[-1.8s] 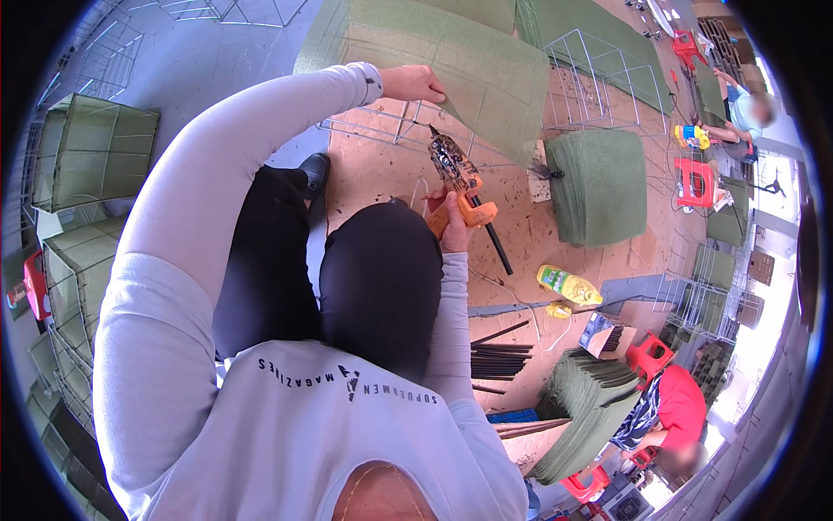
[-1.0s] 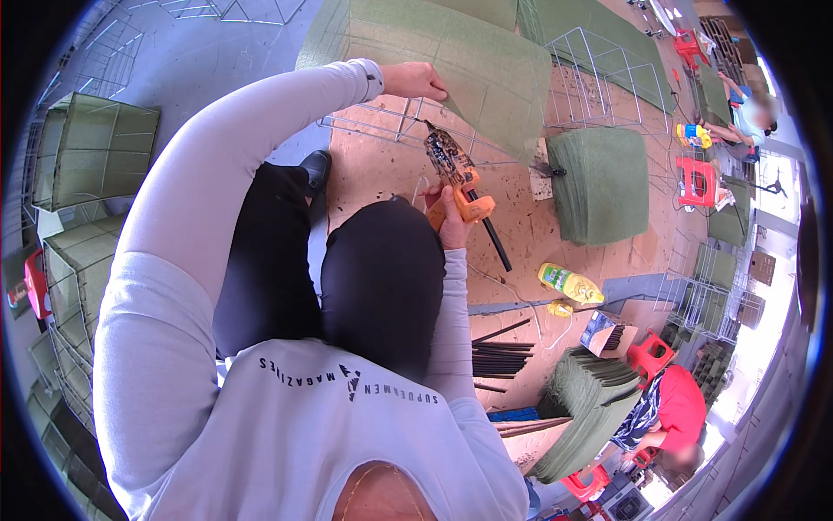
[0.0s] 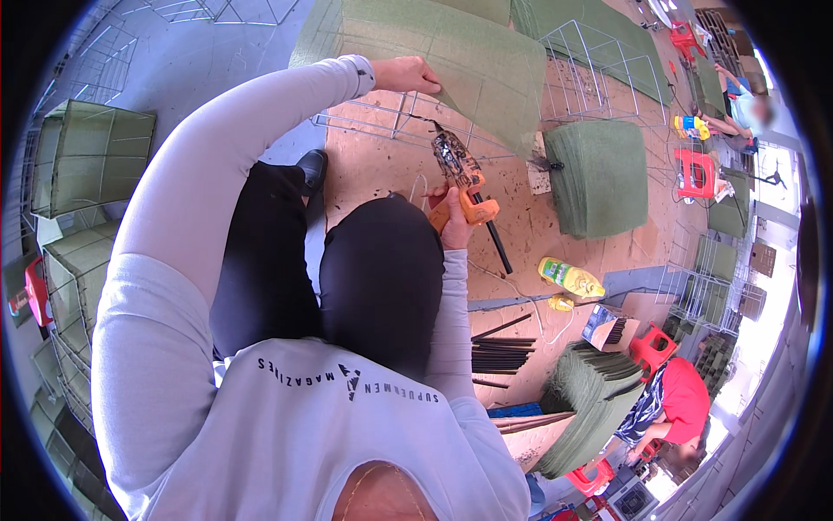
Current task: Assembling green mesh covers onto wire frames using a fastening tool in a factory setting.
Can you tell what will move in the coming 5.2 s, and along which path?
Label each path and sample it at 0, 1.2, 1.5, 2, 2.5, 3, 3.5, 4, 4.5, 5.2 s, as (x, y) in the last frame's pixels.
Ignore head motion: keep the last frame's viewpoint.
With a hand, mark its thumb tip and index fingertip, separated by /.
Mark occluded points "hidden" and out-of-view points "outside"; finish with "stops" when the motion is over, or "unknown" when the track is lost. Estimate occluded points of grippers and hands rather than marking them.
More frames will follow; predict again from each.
orange hot glue gun: (463, 181) (484, 192) (487, 195) (491, 199) (481, 192) (478, 190) (489, 197) (498, 203) stops
right hand: (453, 190)/(450, 183) (475, 198)/(470, 191) unknown

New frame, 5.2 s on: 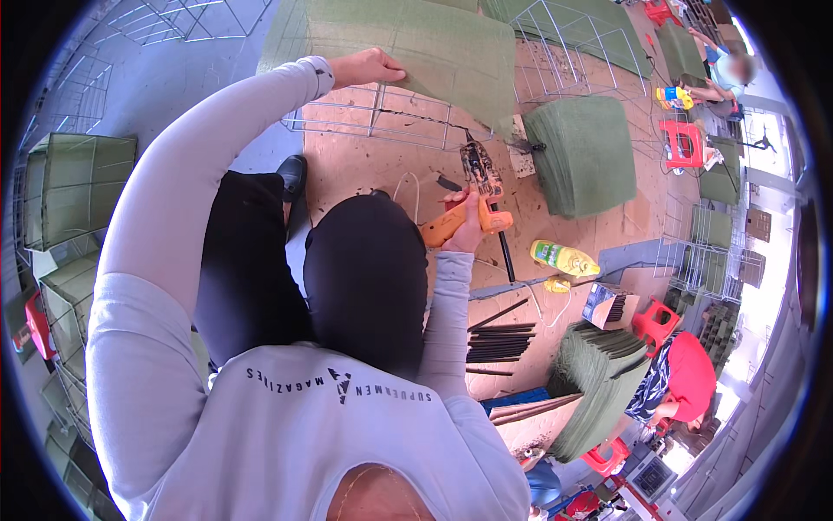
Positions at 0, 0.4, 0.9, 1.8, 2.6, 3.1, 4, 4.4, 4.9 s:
orange hot glue gun: (483, 190) (491, 194) (494, 195) (499, 198) (487, 193) (493, 193) (496, 198) (487, 190) (473, 184)

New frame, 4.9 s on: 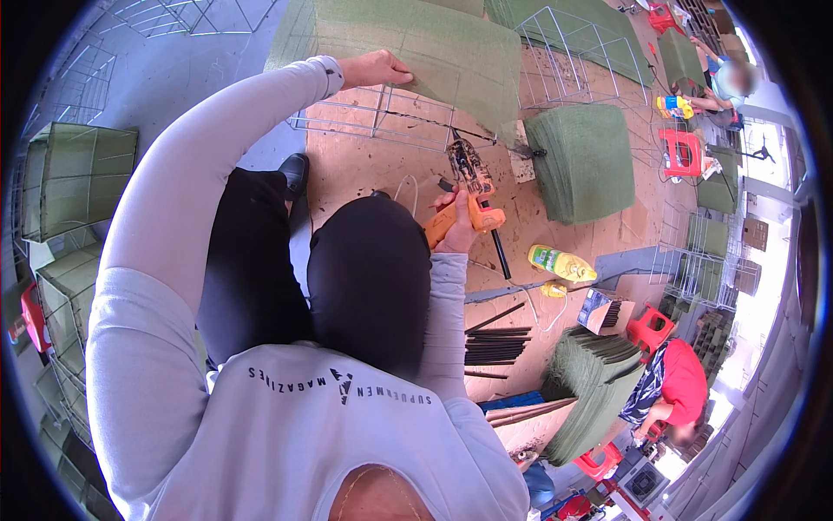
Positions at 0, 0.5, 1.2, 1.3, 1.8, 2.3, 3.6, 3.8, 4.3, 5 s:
orange hot glue gun: (474, 188) (466, 185) (458, 179) (456, 182) (449, 178) (452, 178) (435, 173) (433, 169) (426, 169) (433, 168)
right hand: (463, 192)/(458, 188) (457, 189)/(451, 186) (448, 186)/(443, 184) (446, 188)/(441, 185) (437, 185)/(433, 191) (439, 185)/(435, 182) (421, 181)/(419, 186) stops

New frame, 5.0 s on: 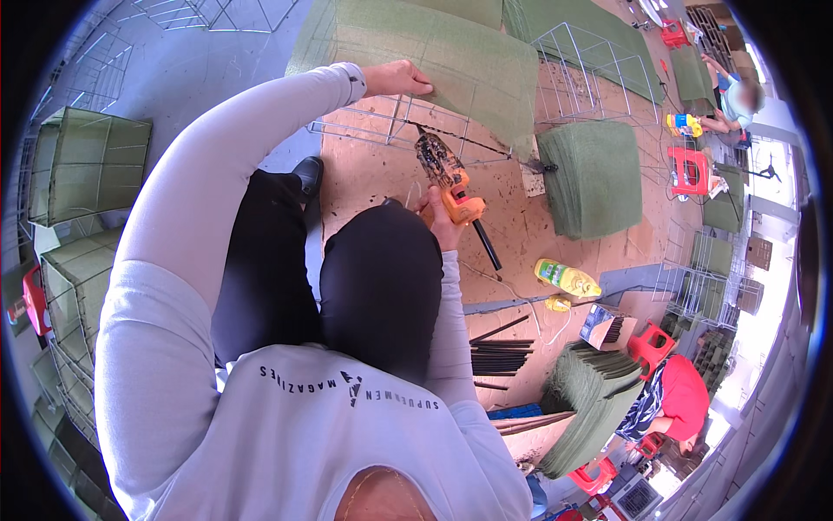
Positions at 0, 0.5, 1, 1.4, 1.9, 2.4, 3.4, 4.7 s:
orange hot glue gun: (449, 180) (459, 201) (489, 254) (488, 250) (526, 192) (521, 184) (438, 189) (448, 188)
right hand: (432, 189)/(431, 191) (459, 212)/(448, 204) (498, 263)/(482, 245) (496, 263)/(478, 241) (534, 210)/(514, 180) (532, 196)/(517, 173) (447, 199)/(421, 187) (457, 201)/(440, 191)

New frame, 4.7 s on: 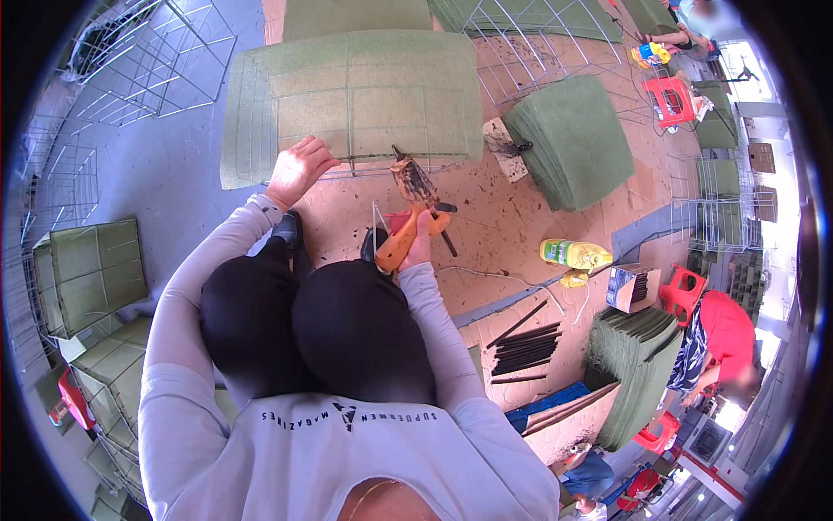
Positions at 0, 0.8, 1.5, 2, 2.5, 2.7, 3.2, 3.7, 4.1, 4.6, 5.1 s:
orange hot glue gun: (419, 203) (408, 205) (469, 164) (458, 198) (437, 189) (398, 197) (365, 195) (338, 188) stops
green mesh sheet: (350, 100) (346, 101) (361, 77) (360, 73) (351, 78) (345, 81) (339, 78) (327, 83) stops
left hand: (334, 163)/(323, 162) (332, 162)/(322, 161) (361, 136)/(349, 136) (293, 161)/(295, 148) (269, 170)/(275, 158) (267, 165)/(271, 158) (267, 152)/(264, 155) (267, 144)/(264, 146) (268, 140)/(265, 137) stops
right hand: (431, 214)/(413, 208) (420, 212)/(400, 211) (477, 175)/(459, 168) (460, 205)/(449, 190) (427, 204)/(423, 191) (384, 223)/(382, 207) (360, 221)/(355, 212) (334, 209)/(331, 205) (332, 203)/(331, 203) stops

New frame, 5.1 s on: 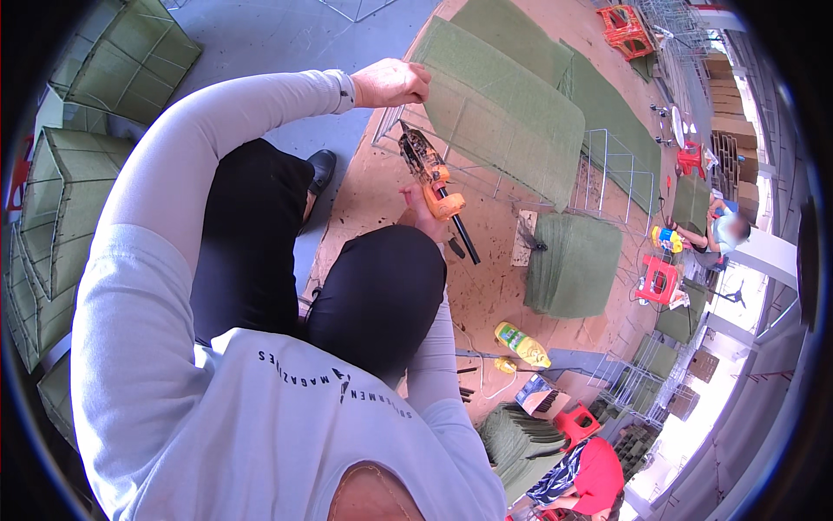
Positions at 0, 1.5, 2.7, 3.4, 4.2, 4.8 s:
orange hot glue gun: (429, 177) (436, 179) (452, 190) (440, 184) (459, 197) (468, 202)
right hand: (413, 188)/(409, 188) (420, 188)/(421, 185) (435, 196)/(433, 198) (427, 190)/(425, 192) (445, 201)/(440, 203) (452, 204)/(454, 206)

